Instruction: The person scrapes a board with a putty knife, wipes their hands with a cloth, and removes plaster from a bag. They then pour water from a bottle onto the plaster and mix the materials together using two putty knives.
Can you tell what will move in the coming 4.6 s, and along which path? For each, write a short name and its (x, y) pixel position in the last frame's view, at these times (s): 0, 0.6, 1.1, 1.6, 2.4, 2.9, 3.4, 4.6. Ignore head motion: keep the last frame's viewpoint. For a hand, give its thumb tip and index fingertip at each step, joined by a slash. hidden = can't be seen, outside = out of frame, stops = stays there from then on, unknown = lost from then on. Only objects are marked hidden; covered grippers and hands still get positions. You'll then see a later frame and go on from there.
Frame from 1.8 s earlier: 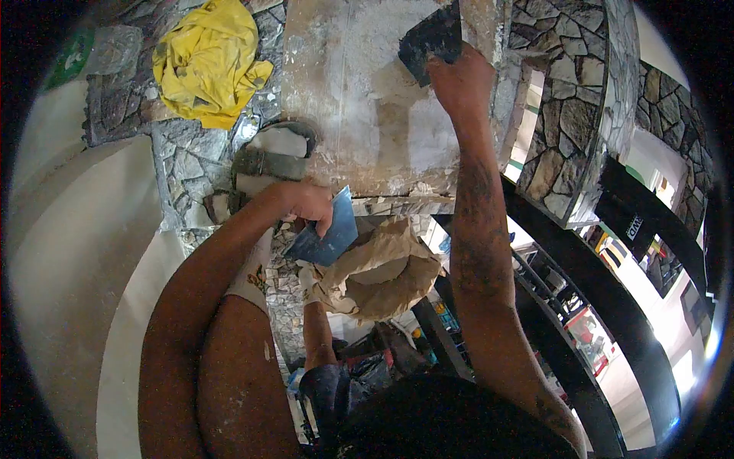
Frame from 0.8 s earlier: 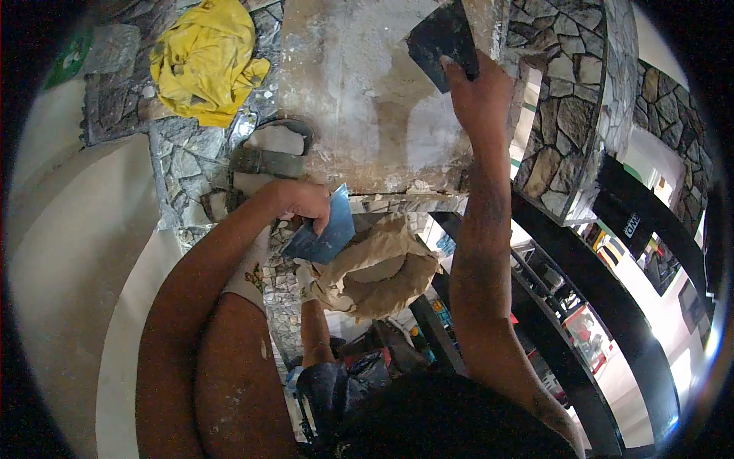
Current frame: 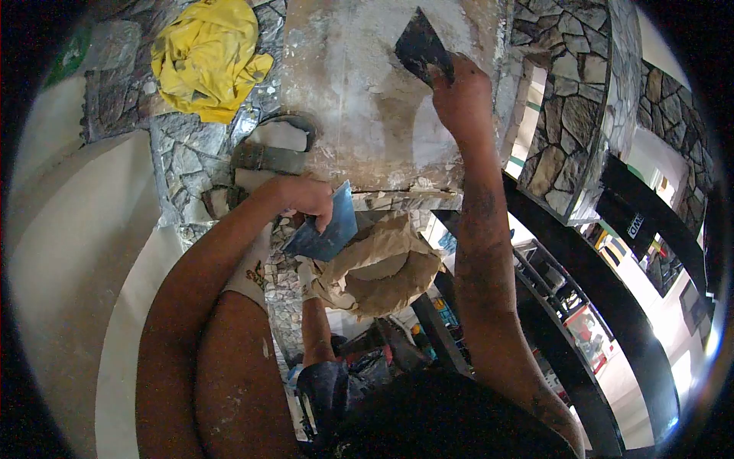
plaster-smeared blue steel putty knife: (422, 47) (462, 69) (436, 75) (430, 51) (489, 66) (486, 59) (458, 48) (455, 40)
right hand: (432, 71)/(440, 57) (471, 88)/(482, 75) (463, 94)/(449, 79) (457, 59)/(453, 45) (488, 82)/(499, 77) (484, 70)/(495, 65) (453, 67)/(460, 60) (466, 71)/(467, 55)

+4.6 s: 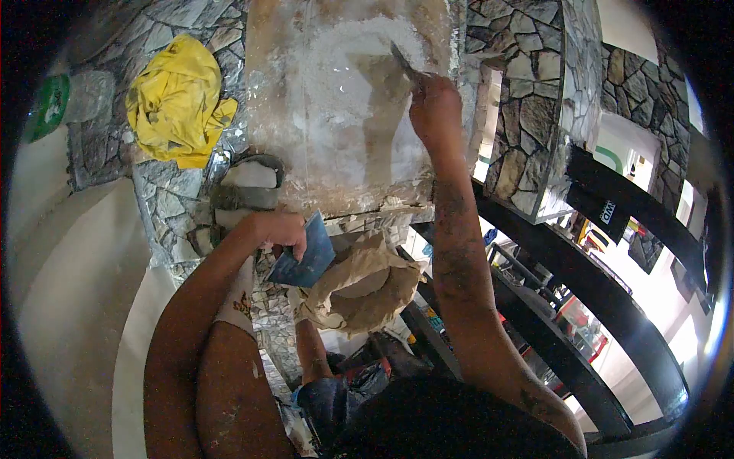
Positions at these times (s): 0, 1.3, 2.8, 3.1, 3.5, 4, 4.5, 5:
blue steel putty knife: (306, 258) (305, 258) (338, 116) (293, 107) (370, 138) (405, 88) (390, 88) (376, 62)
plaster-smeared blue steel putty knife: (404, 62) (401, 49) (450, 90) (446, 88) (453, 90) (444, 85) (456, 97) (439, 114)
left hand: (293, 251)/(294, 258) (294, 258)/(299, 249) (311, 127)/(327, 85) (279, 59)/(280, 54) (363, 124)/(360, 102) (409, 67)/(395, 60) (389, 65)/(374, 57) (383, 54)/(376, 48)
right hand: (418, 91)/(417, 75) (416, 72)/(416, 63) (442, 109)/(444, 106) (440, 108)/(441, 109) (446, 110)/(448, 107) (438, 113)/(452, 110) (447, 120)/(459, 114) (457, 137)/(467, 124)

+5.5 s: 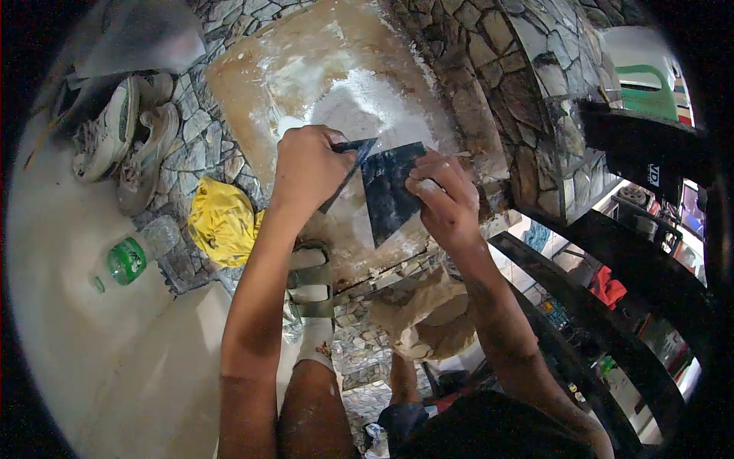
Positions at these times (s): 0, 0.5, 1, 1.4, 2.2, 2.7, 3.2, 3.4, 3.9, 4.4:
blue steel putty knife: (350, 164) (348, 191) (334, 180) (337, 189) (364, 330) stops
plaster-smeared blue steel putty knife: (392, 188) (474, 169) (397, 190) (420, 141) (380, 45) (364, 68) (322, 65) (289, 92) (272, 126) (342, 52)
left hand: (348, 157)/(338, 143) (364, 218)/(365, 211) (380, 219)/(372, 217) (354, 225)/(355, 217) (373, 318)/(371, 307) (370, 322)/(367, 310) stops
right hand: (419, 195)/(417, 186) (473, 187)/(485, 174) (438, 205)/(424, 190) (443, 163)/(442, 148) (380, 16)/(377, 8) (350, 52)/(345, 47) (298, 49)/(292, 44) (264, 90)/(255, 85) (266, 117)/(255, 109) (330, 28)/(331, 26)

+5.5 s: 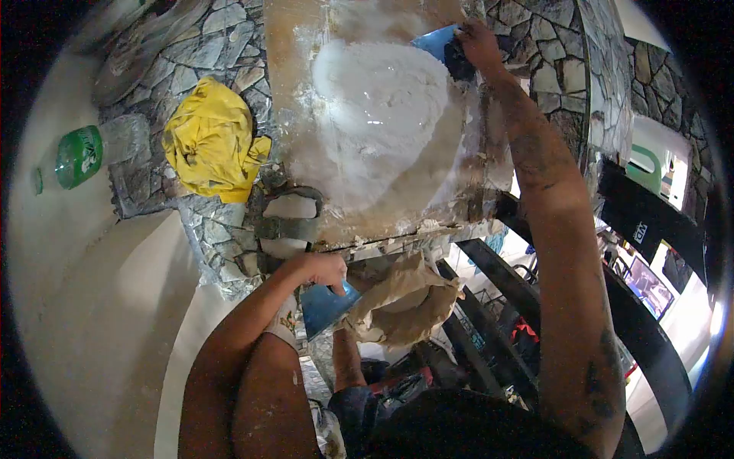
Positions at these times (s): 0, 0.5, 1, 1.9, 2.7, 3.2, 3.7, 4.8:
plaster-smeared blue steel putty knife: (445, 49) (443, 48) (408, 35) (372, 44) (427, 180) (429, 198) (449, 171) (467, 121)
right hand: (455, 29)/(460, 22) (449, 31)/(447, 24) (415, 10)/outside (376, 19)/outside (450, 198)/(448, 191) (453, 213)/(450, 203) (463, 197)/(468, 178) (505, 129)/(500, 104)

